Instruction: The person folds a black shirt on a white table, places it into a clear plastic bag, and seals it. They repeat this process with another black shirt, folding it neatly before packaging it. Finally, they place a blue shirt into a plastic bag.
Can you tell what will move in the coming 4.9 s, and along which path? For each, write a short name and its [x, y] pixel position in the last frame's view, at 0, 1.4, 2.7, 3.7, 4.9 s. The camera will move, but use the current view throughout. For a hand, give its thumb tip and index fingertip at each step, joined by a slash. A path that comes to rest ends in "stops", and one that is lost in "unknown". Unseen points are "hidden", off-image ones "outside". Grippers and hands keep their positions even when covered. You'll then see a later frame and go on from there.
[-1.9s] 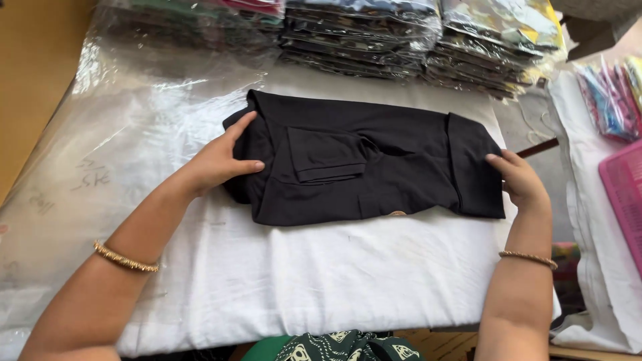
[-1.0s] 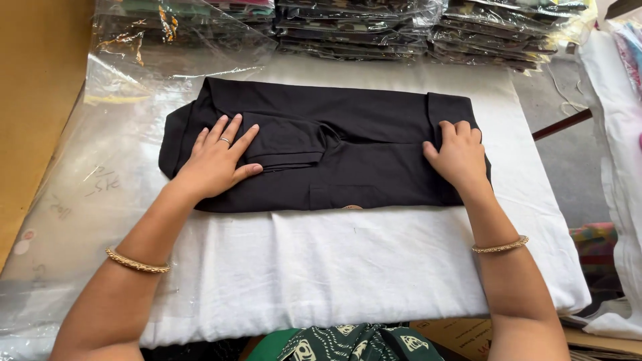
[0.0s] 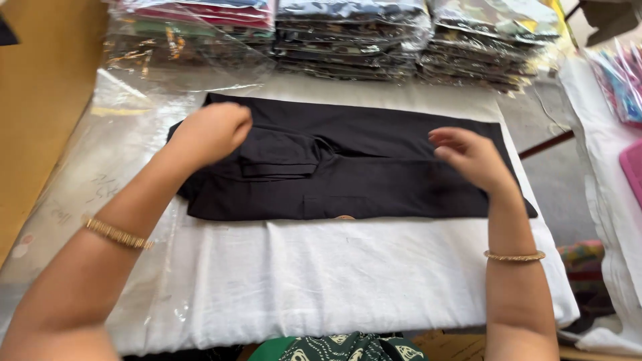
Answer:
black polo shirt: [346, 162] [321, 200] [325, 202] [327, 201] [318, 209]
left hand: [248, 129]/[242, 130] [241, 178]/[231, 150] [222, 198]/[227, 167] [225, 118]/[221, 97] [244, 226]/[254, 208]
right hand: [440, 151]/[436, 134] [436, 175]/[426, 154] [500, 177]/[488, 171] [437, 139]/[442, 119] [304, 208]/[292, 199]

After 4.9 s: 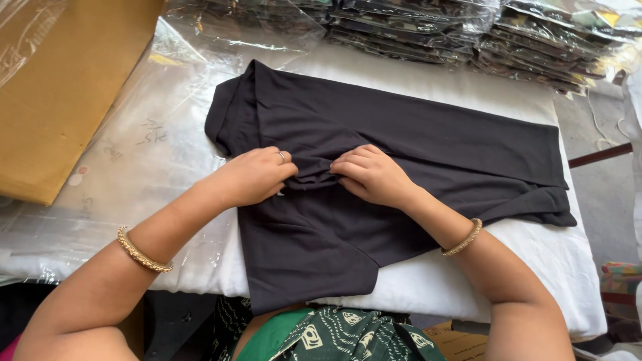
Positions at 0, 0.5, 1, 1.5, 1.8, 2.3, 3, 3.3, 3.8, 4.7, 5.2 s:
black polo shirt: [356, 186] [350, 179] [346, 180] [360, 170] [381, 149] [382, 153] [387, 146] [383, 145] [392, 151] [388, 147] [384, 140]
left hand: [282, 191]/[293, 176] [304, 127]/[300, 109] [241, 294]/[286, 256] [237, 245]/[274, 244] [276, 104]/[282, 105] [273, 125]/[289, 97] [262, 121]/[266, 86] [265, 123]/[282, 92] [245, 97]/[252, 67] [310, 146]/[308, 111] [348, 136]/[345, 105]
right hand: [343, 182]/[333, 171] [352, 133]/[352, 125] [479, 216]/[464, 189] [557, 221]/[561, 208] [547, 150]/[544, 142] [537, 187]/[538, 159] [452, 127]/[456, 104] [338, 110]/[338, 89] [321, 109]/[318, 89] [446, 139]/[455, 116] [559, 151]/[575, 156]

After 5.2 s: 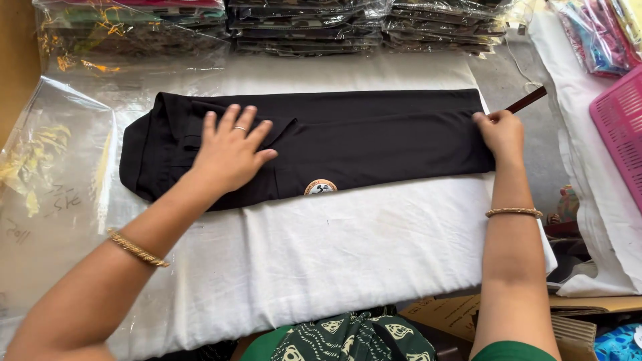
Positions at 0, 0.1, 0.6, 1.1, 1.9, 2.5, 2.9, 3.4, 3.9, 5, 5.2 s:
black polo shirt: [316, 143] [312, 141] [289, 144] [290, 144] [249, 153] [220, 146] [221, 149] [222, 148] [232, 104] [297, 154] [295, 155]
left hand: [272, 152]/[261, 120] [289, 156]/[286, 125] [288, 161]/[285, 130] [287, 160]/[284, 131] [253, 131]/[251, 98] [164, 158]/[157, 122] [158, 150]/[151, 123] [146, 137]/[132, 138] [206, 30]/outside [247, 170]/[234, 146] [249, 176]/[240, 153]
right hand: [476, 116]/[491, 118] [470, 122]/[490, 118] [414, 105]/[422, 104] [430, 122]/[443, 111] [310, 86]/[302, 80] [277, 163]/[261, 142] [279, 160]/[265, 134] [259, 151]/[248, 126] [317, 72]/[313, 56] [347, 152]/[352, 137] [344, 153]/[351, 127]

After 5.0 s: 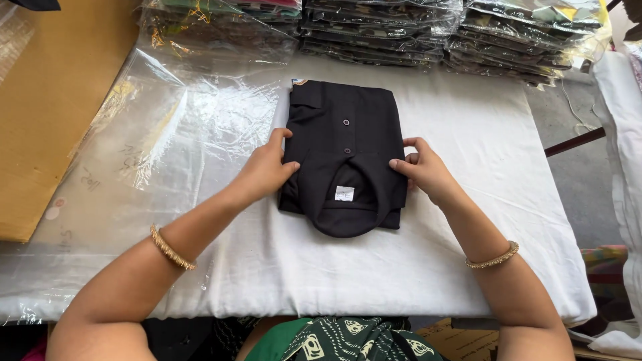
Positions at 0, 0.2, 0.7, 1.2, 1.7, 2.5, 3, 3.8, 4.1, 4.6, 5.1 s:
black polo shirt: [343, 155] [341, 156] [341, 157] [340, 152] [346, 145] [459, 128] [463, 124] [477, 125] [483, 120] [407, 177] [449, 228]
clear plastic bag: [216, 85] [216, 85] [216, 85] [216, 85] [216, 85] [340, 140] [335, 130] [348, 131] [335, 135] [323, 130] [338, 137]
left hand: [296, 162]/[287, 138] [297, 168]/[291, 145] [334, 110]/[321, 84] [296, 151]/[274, 115] [355, 175]/[344, 152] [359, 156]/[349, 132] [356, 173]/[366, 154] [352, 157]/[362, 150] [359, 183]/[363, 179] [356, 200]/[376, 167] [358, 202]/[412, 167]
right hand: [392, 162]/[398, 149] [389, 163]/[400, 139] [356, 115]/[368, 94] [379, 158]/[395, 146] [333, 134]/[346, 149] [455, 136]/[461, 138] [459, 138]/[468, 136] [469, 144]/[478, 134] [472, 143]/[482, 134] [465, 218]/[463, 195] [457, 235]/[449, 229]

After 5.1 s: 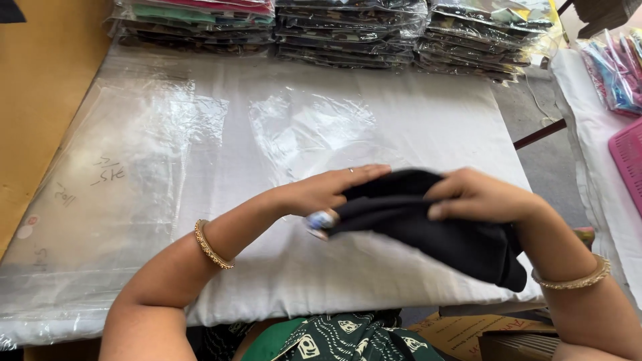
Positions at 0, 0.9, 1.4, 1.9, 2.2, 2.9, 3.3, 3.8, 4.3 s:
black polo shirt: [426, 221] [349, 170] [344, 139] [347, 152] [354, 151] [340, 144] [329, 129] [329, 141] [323, 124]
clear plastic bag: [313, 138] [328, 125] [332, 126] [350, 142] [357, 145] [340, 146] [336, 140] [335, 154] [334, 145]
left hand: [338, 201]/[388, 164] [407, 217]/[439, 191] [417, 219]/[444, 198] [340, 220]/[385, 196] [322, 216]/[351, 180] [311, 213]/[324, 184] [318, 214]/[331, 183] [329, 246]/[345, 217] [368, 260]/[358, 211]
right hand: [434, 227]/[427, 222] [377, 182]/[373, 170] [359, 158]/[362, 146] [370, 159]/[382, 129] [377, 175]/[375, 152] [333, 187]/[318, 162] [339, 168]/[331, 147] [359, 213]/[350, 187] [360, 169]/[351, 146]

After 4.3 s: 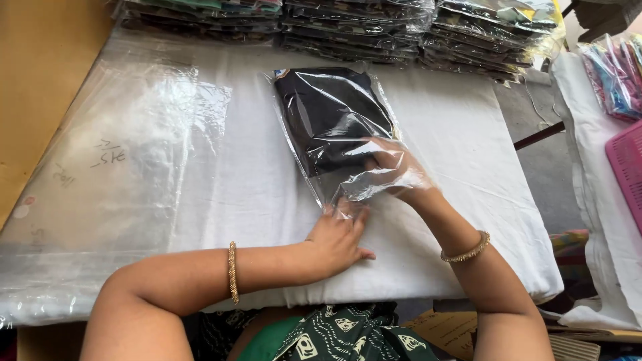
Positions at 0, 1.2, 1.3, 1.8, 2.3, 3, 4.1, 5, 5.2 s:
black polo shirt: [333, 120] [334, 134] [334, 134] [335, 134] [344, 126] [348, 123] [313, 120] [338, 155] [340, 126]
clear plastic bag: [343, 142] [344, 156] [340, 153] [338, 146] [345, 142] [350, 142] [323, 103] [338, 163] [341, 147]
left hand: [371, 259]/[362, 209] [391, 303]/[393, 277] [384, 238]/[385, 207] [354, 223]/[362, 183] [357, 223]/[357, 183] [353, 205]/[356, 173] [373, 111]/[404, 76] [287, 223]/[304, 194] [281, 197]/[290, 171]
right hand: [366, 168]/[358, 144] [401, 277]/[375, 241] [418, 277]/[393, 238] [342, 93]/[345, 65] [370, 82]/[376, 75] [373, 114]/[369, 90] [429, 126]/[407, 110] [394, 197]/[386, 192] [412, 174]/[406, 162]

